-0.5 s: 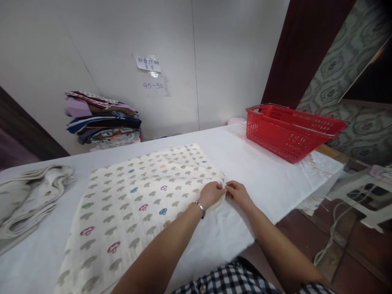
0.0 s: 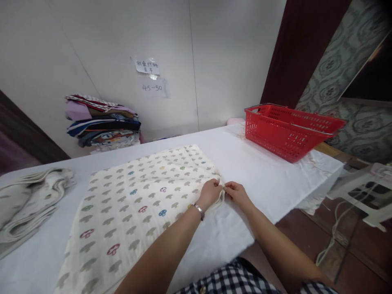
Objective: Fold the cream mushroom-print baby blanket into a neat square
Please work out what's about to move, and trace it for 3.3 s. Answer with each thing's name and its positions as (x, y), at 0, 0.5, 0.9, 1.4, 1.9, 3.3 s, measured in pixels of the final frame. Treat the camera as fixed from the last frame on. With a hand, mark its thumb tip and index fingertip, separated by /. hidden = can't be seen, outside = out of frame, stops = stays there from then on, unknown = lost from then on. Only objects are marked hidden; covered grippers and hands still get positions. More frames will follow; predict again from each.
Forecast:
left hand: (219, 188)/(219, 190) (221, 192)/(220, 187) (213, 187)/(216, 183) (221, 188)/(223, 183) (217, 188)/(222, 186) (221, 188)/(226, 185)
right hand: (224, 188)/(225, 188) (225, 191)/(220, 190) (222, 190)/(222, 183) (227, 185)/(228, 179) stops

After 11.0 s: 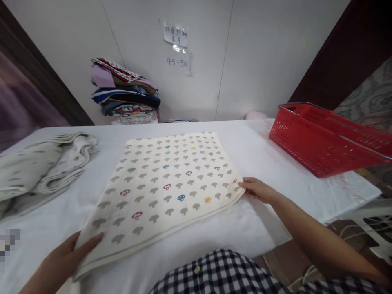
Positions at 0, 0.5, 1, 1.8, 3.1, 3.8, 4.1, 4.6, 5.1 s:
right hand: (238, 185)/(241, 190) (237, 183)/(240, 188) (237, 181)/(240, 189) (237, 189)/(239, 193) (243, 189)/(245, 185) (246, 189)/(247, 184) (244, 190)/(247, 185) (245, 190)/(247, 185) (242, 187)/(241, 187)

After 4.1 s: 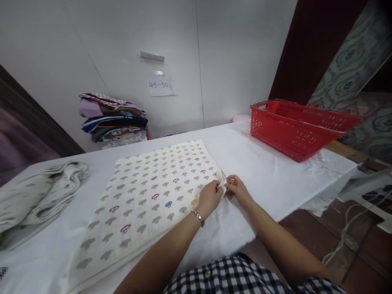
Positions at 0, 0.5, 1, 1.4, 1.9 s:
left hand: (220, 188)/(221, 188) (228, 194)/(224, 189) (218, 185)/(219, 186) (219, 185)/(219, 187) (219, 188)/(221, 187)
right hand: (226, 185)/(229, 180) (227, 185)/(229, 180) (223, 183)/(225, 183) (222, 184)/(223, 188) (225, 184)/(226, 186)

